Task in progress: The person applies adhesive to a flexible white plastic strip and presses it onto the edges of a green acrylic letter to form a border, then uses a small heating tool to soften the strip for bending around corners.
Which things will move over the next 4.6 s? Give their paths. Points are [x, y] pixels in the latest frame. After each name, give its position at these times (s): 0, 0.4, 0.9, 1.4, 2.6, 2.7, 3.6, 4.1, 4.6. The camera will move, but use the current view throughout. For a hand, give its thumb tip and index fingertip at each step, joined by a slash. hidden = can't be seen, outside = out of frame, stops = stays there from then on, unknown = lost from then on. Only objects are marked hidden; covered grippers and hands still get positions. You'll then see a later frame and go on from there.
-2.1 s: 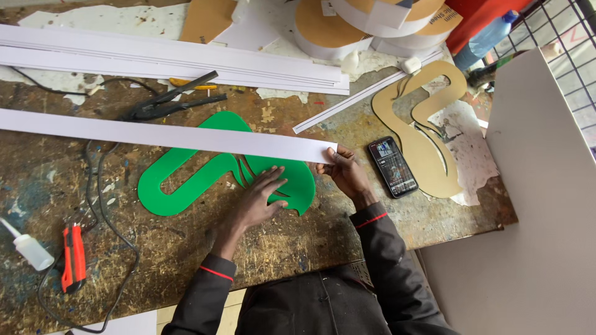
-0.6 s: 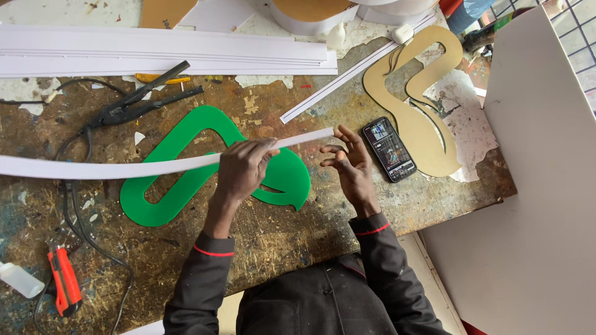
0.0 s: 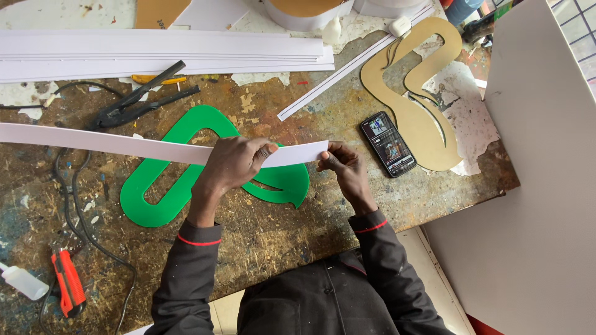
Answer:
long white plastic strip: [164, 151] [158, 167] [144, 169] [137, 166] [142, 198] [150, 202] [198, 153] [169, 180] [148, 203]
green acrylic letter: [223, 132] [223, 132] [223, 132] [233, 150] [295, 133] stops
small white glue bottle: [332, 33] [332, 33] [332, 33] [332, 33] [332, 33] [332, 33] [332, 33] [331, 29] [307, 186]
left hand: [274, 146]/[269, 150] [282, 161]/[281, 159] [275, 177]/[279, 155] [289, 185]/[283, 171] [285, 202]/[276, 201] [282, 204]/[272, 200] [315, 145]/[305, 141] [302, 182]/[294, 184] [280, 200]/[271, 203]
right hand: [323, 154]/[321, 148] [313, 159]/[311, 154] [308, 166]/[306, 137] [297, 181]/[291, 174] [290, 226]/[292, 192] [292, 224]/[292, 192] [351, 104]/[351, 87] [326, 32]/[336, 36] [305, 196]/[312, 191]

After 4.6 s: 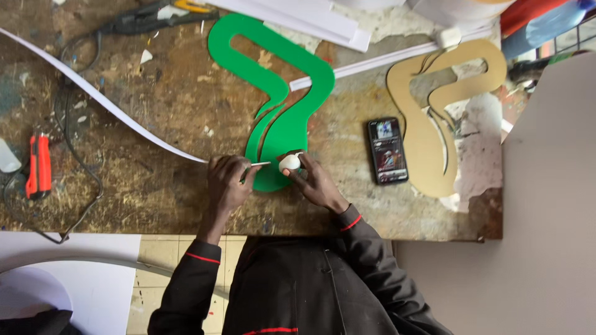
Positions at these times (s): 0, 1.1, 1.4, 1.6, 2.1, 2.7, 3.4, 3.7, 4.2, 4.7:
long white plastic strip: [128, 121] [150, 137] [145, 132] [145, 131] [148, 130] [150, 130] [146, 126] [147, 126] [163, 129] [175, 129]
green acrylic letter: [300, 110] [298, 124] [295, 123] [291, 131] stops
small white glue bottle: [290, 164] [294, 169] [295, 166] [294, 166] [295, 165] [296, 165] [295, 165] [302, 172] [302, 184] [292, 199]
left hand: [260, 168]/[250, 168] [253, 187]/[254, 182] [247, 186]/[253, 187] [248, 186]/[251, 187] [254, 186]/[247, 188] [239, 183]/[248, 187] [253, 184]/[245, 185] [252, 185]/[245, 187] [251, 185]/[244, 189] [248, 189]/[246, 191]
right hand: [283, 172]/[292, 170] [284, 172]/[295, 153] [284, 170]/[294, 151] [283, 170]/[293, 154] [286, 168]/[292, 152] [287, 168]/[292, 151] [286, 168]/[292, 150] [297, 177]/[296, 165] [296, 192]/[307, 178] [284, 204]/[290, 192]

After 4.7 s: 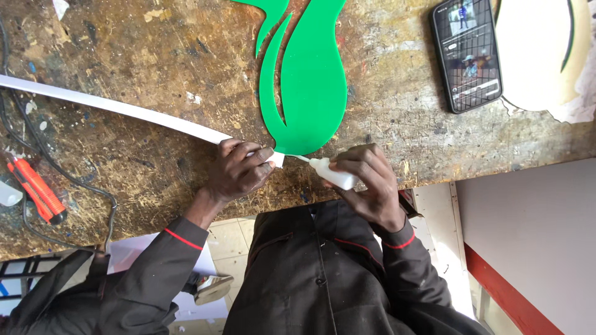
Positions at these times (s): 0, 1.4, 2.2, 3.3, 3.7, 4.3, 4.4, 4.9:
small white glue bottle: [332, 173] [321, 181] [324, 180] [324, 176] [320, 175] [344, 162] [367, 147] [399, 101]
right hand: [324, 182]/[329, 168] [318, 183]/[319, 177] [318, 181]/[321, 175] [316, 179]/[321, 171] [313, 178]/[317, 169] [336, 166]/[347, 150] [363, 150]/[375, 135] [394, 101]/[420, 85]

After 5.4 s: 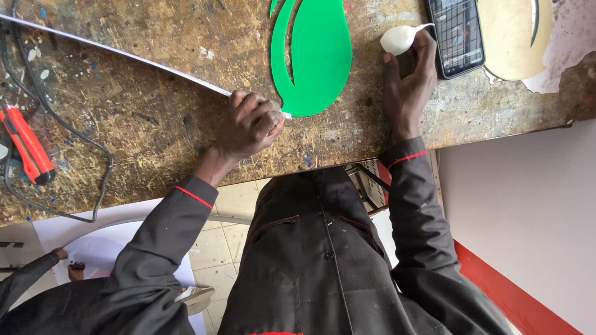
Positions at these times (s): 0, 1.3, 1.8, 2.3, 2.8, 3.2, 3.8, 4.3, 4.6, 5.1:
long white plastic strip: [149, 61] [158, 68] [185, 77] [164, 69] [142, 61] [143, 60] [141, 59] [134, 51] [129, 49] [136, 51]
left hand: [281, 115]/[275, 116] [274, 113]/[277, 121] [266, 112]/[282, 113] [263, 110]/[273, 117] [268, 115]/[274, 119] [266, 114]/[269, 123] [277, 118]/[270, 121] [283, 123]/[269, 120] stops
right hand: [390, 56]/[412, 33] [287, 121]/[286, 119] [287, 119]/[292, 118] [282, 118]/[296, 121] [289, 120]/[296, 122] [289, 119]/[294, 123] [289, 117]/[289, 123] [290, 122]/[293, 126] [292, 120]/[292, 124] [293, 125]/[299, 129]

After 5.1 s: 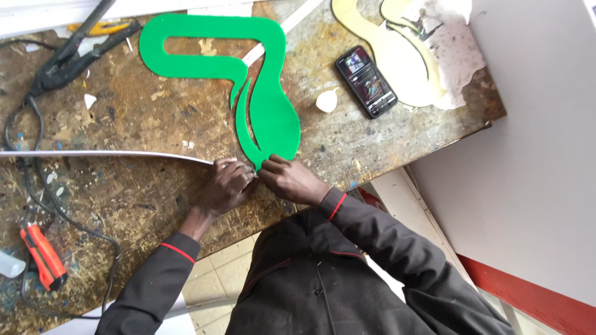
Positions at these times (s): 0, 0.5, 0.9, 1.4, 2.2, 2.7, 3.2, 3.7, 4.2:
long white plastic strip: [132, 154] [112, 152] [116, 152] [120, 151] [104, 150] [99, 149] [99, 146] [147, 159] [155, 154]
right hand: [262, 179]/[268, 181] [268, 182]/[264, 176] [292, 160]/[294, 148] [292, 158]/[295, 148] [293, 160]/[294, 149] [291, 156]/[293, 146] [289, 153]/[292, 142] [300, 158]/[299, 151] [282, 154]/[283, 151]

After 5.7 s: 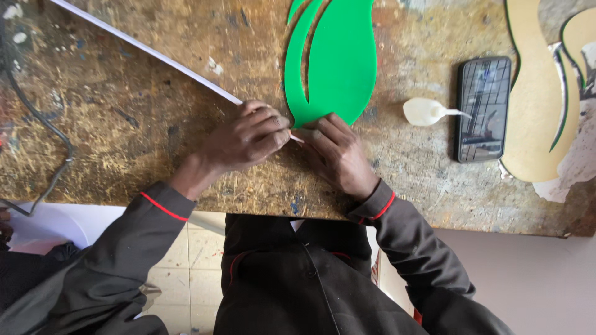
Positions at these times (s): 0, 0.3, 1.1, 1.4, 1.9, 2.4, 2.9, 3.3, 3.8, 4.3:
long white plastic strip: [177, 65] [136, 43] outside outside outside outside stops
left hand: [284, 134]/[283, 142] [285, 135]/[282, 141] [286, 138]/[280, 140] [289, 138]/[285, 140] [288, 140]/[293, 136] outside outside outside outside outside
right hand: [299, 142]/[294, 137] [300, 141]/[295, 138] [294, 158]/[286, 142] [288, 146]/[279, 133] [284, 154]/[279, 133] [194, 56]/[189, 34] outside outside outside outside

